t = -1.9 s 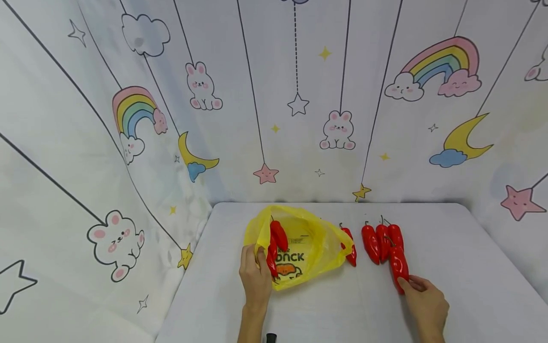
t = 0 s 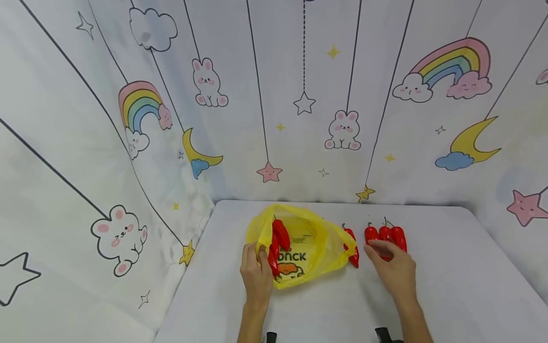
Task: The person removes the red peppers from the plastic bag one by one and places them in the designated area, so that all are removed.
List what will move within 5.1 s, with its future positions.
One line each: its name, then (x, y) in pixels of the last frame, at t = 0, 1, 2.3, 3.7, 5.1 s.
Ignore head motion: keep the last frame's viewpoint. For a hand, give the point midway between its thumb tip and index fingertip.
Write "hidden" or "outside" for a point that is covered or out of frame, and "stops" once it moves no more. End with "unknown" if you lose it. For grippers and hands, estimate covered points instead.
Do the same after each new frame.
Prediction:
right hand: (371, 245) (322, 246) (284, 262) (277, 270) (286, 265)

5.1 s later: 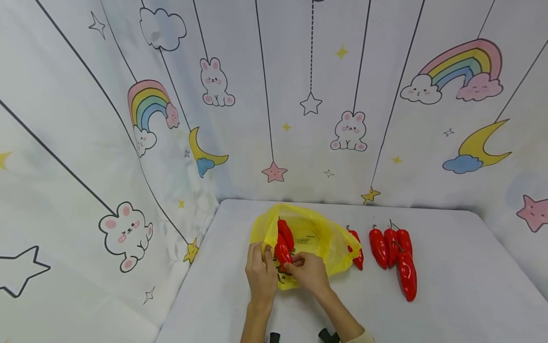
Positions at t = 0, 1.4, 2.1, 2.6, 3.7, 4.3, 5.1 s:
red pepper: (283, 253) (297, 248) (304, 250) (312, 250) (326, 251) (340, 253) (353, 256)
right hand: (289, 265) (304, 263) (309, 266) (319, 267) (334, 266) (348, 267) (361, 272)

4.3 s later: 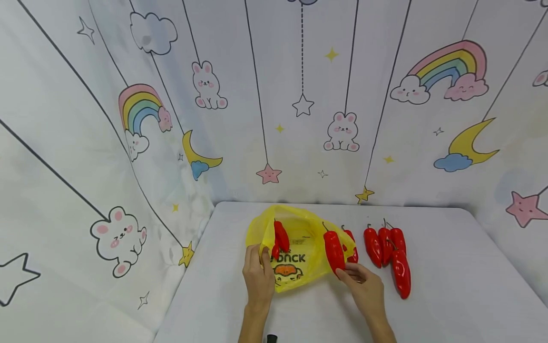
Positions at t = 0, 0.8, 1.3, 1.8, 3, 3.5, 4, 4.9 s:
red pepper: (334, 252) (349, 255) (349, 259) (362, 260) (382, 268) (388, 271) (390, 273) (377, 273)
right hand: (342, 267) (355, 271) (357, 275) (368, 276) (389, 286) (394, 289) (396, 293) (395, 293)

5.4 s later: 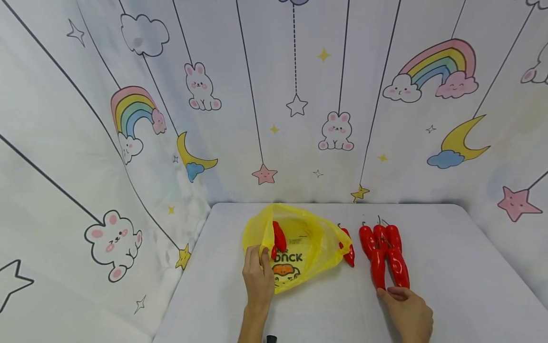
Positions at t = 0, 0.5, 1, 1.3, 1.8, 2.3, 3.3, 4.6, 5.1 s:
right hand: (388, 294) (393, 295) (391, 291) (388, 287) (376, 276) (350, 262) (324, 250) (304, 237) (298, 233)

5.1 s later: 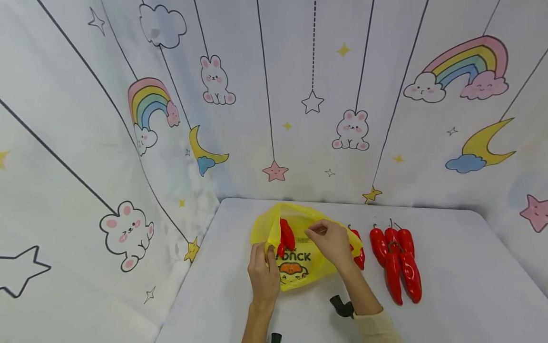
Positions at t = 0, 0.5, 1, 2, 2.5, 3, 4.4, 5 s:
red pepper: (288, 234) (288, 234) (288, 234) (286, 234) (286, 230) (288, 233) (292, 240) (295, 243)
right hand: (309, 233) (303, 232) (295, 233) (287, 232) (292, 235) (293, 243) (297, 247) (300, 250)

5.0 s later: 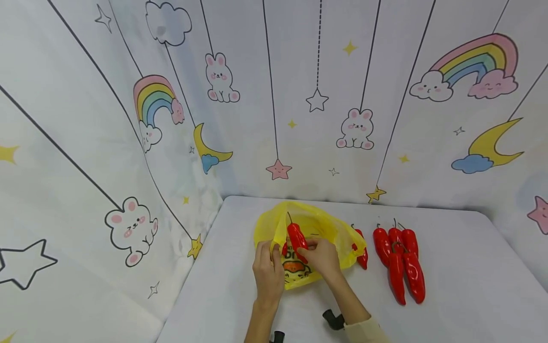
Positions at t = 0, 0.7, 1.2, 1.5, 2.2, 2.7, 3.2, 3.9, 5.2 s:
red pepper: (298, 242) (300, 245) (304, 248) (306, 250) (315, 253) (325, 253) (341, 250) (360, 253) (379, 273)
right hand: (303, 249) (306, 254) (310, 257) (311, 258) (320, 259) (332, 260) (349, 258) (366, 261) (385, 283)

